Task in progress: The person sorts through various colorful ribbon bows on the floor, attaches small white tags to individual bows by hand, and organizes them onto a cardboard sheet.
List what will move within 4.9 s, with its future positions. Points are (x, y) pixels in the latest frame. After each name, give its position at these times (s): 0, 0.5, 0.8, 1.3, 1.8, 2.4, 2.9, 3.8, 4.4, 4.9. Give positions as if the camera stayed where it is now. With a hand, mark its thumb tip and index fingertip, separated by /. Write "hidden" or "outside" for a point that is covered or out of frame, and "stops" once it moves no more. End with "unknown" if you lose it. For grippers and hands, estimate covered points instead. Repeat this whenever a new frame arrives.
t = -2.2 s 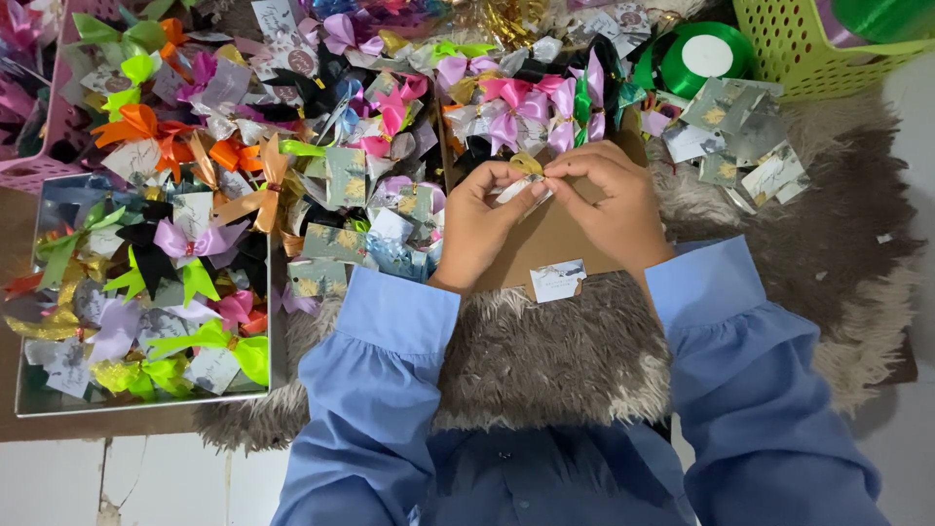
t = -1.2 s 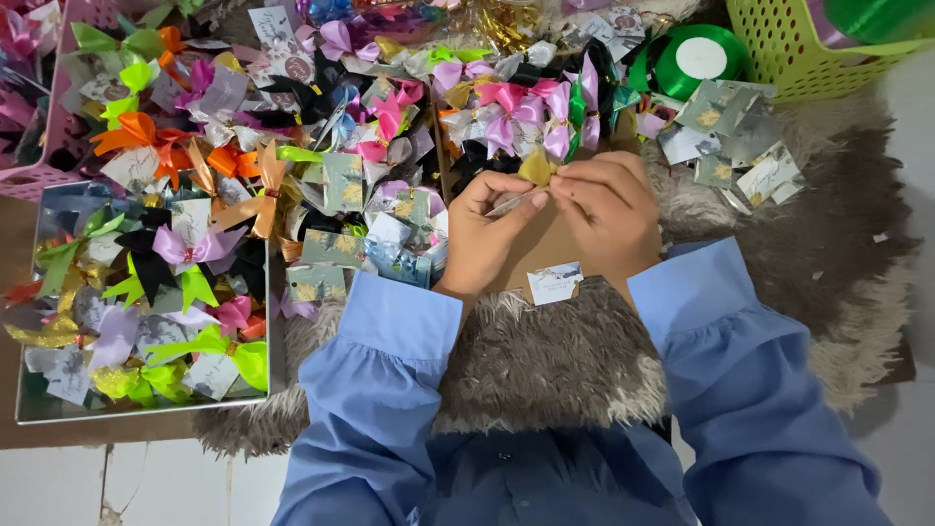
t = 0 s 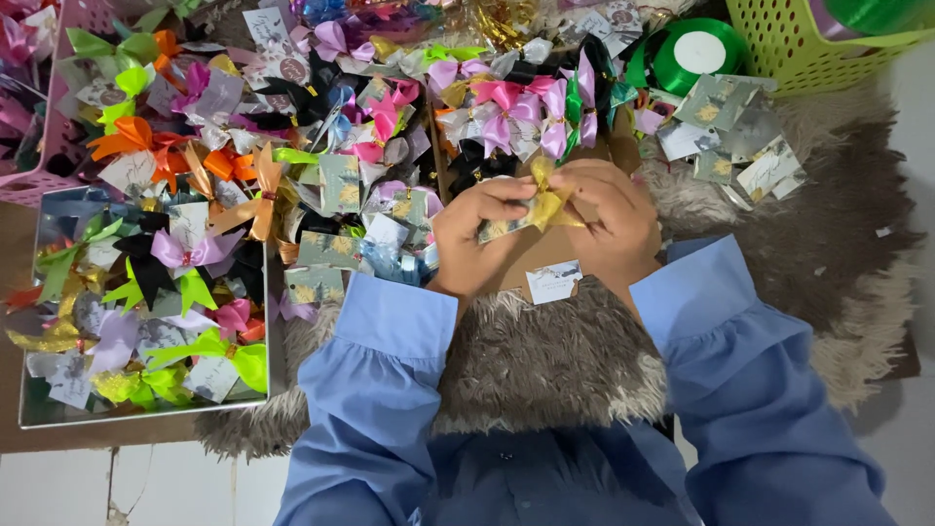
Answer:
gold glitter bow with tag: (542, 200) (549, 212) (551, 218) (531, 185) (537, 171) (528, 163) (528, 166) (541, 167) (522, 172) (539, 181)
left hand: (533, 213)/(524, 219) (544, 229)/(538, 226) (544, 235)/(540, 228) (541, 206)/(525, 202) (532, 193)/(515, 171) (531, 186)/(520, 168) (529, 185)/(519, 174) (532, 195)/(528, 172) (523, 187)/(522, 184) (516, 186)/(518, 180)
right hand: (548, 189)/(546, 183) (550, 223)/(551, 194) (549, 221)/(552, 199) (545, 187)/(551, 180) (541, 185)/(557, 178) (545, 175)/(543, 170) (544, 176)/(553, 160) (550, 170)/(550, 167) (539, 181)/(544, 167) (537, 195)/(526, 171)

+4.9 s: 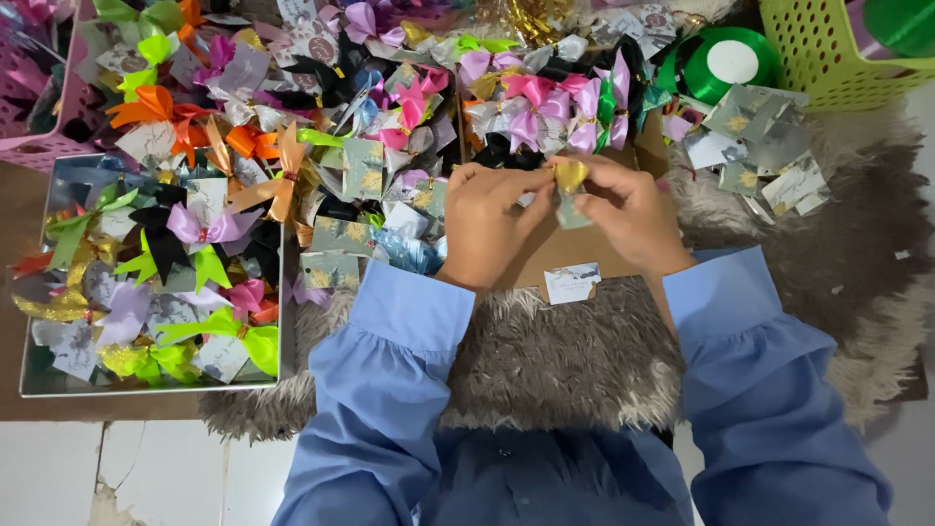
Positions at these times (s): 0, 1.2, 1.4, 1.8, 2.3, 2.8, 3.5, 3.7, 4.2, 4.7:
left hand: (545, 184)/(550, 177) (555, 190)/(540, 206) (557, 191)/(543, 207) (555, 188)/(533, 196) (551, 201)/(542, 190) (565, 190)/(559, 173) (562, 193)/(548, 150) (553, 187)/(541, 158) (538, 172)/(535, 158) (545, 177)/(540, 150)
right hand: (566, 195)/(556, 170) (567, 175)/(560, 177) (567, 175)/(559, 179) (567, 178)/(564, 178) (564, 196)/(564, 204) (566, 180)/(564, 169) (572, 174)/(582, 158) (579, 173)/(582, 142) stops

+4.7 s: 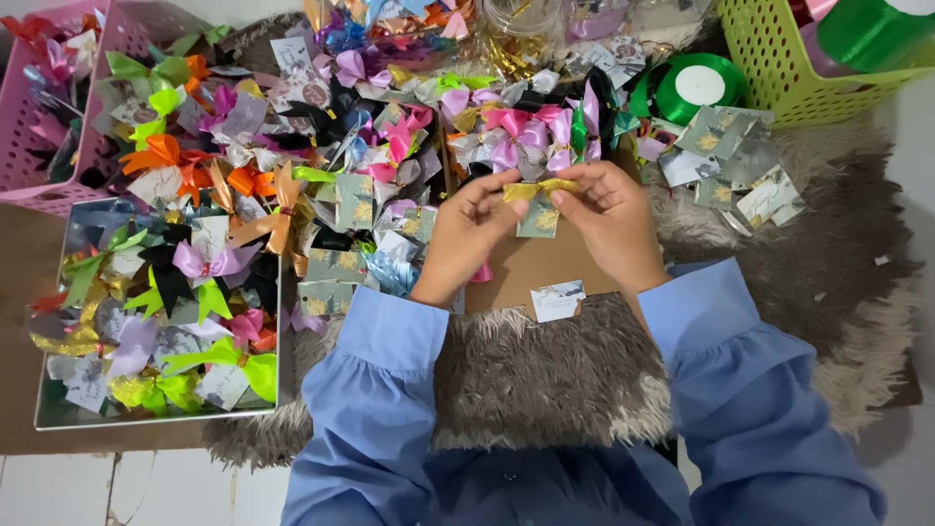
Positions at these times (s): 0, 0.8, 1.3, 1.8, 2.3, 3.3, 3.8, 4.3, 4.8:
gold glitter bow with tag: (539, 194) (519, 167) (557, 141) (559, 136) (562, 144) (583, 129) (535, 155) stops
gray-green card with gold flowers: hidden (517, 221) (516, 209) (516, 197) (431, 162) hidden hidden hidden hidden
black bow with white tag: hidden hidden hidden hidden (489, 193) (503, 183) (495, 178) (490, 171) (490, 171)
left hand: (523, 202)/(518, 176) (498, 194)/(498, 184) (514, 229)/(528, 185) (509, 206)/(516, 197) (420, 166)/(409, 149) (503, 212)/(495, 186) (496, 208)/(482, 189) (486, 209)/(482, 194) (495, 200)/(488, 195)
right hand: (551, 196)/(561, 172) (541, 208)/(547, 187) (574, 176)/(576, 174) (580, 171)/(578, 170) (577, 173)/(582, 170) (594, 165)/(598, 163) (550, 194)/(543, 185) (541, 214)/(536, 180) (536, 213)/(538, 188)

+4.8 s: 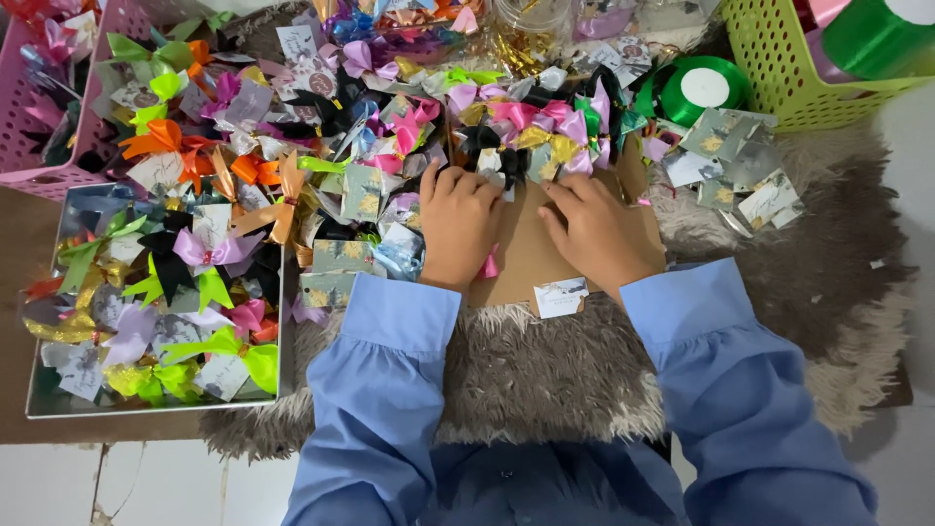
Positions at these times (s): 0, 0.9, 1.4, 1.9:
left hand: (502, 197)/(495, 192) (506, 204)/(499, 200) (510, 193)/(503, 188) (419, 173)/(388, 152)
right hand: (543, 210)/(546, 186) (539, 211)/(541, 206) (541, 212)/(542, 207) (545, 208)/(544, 199)

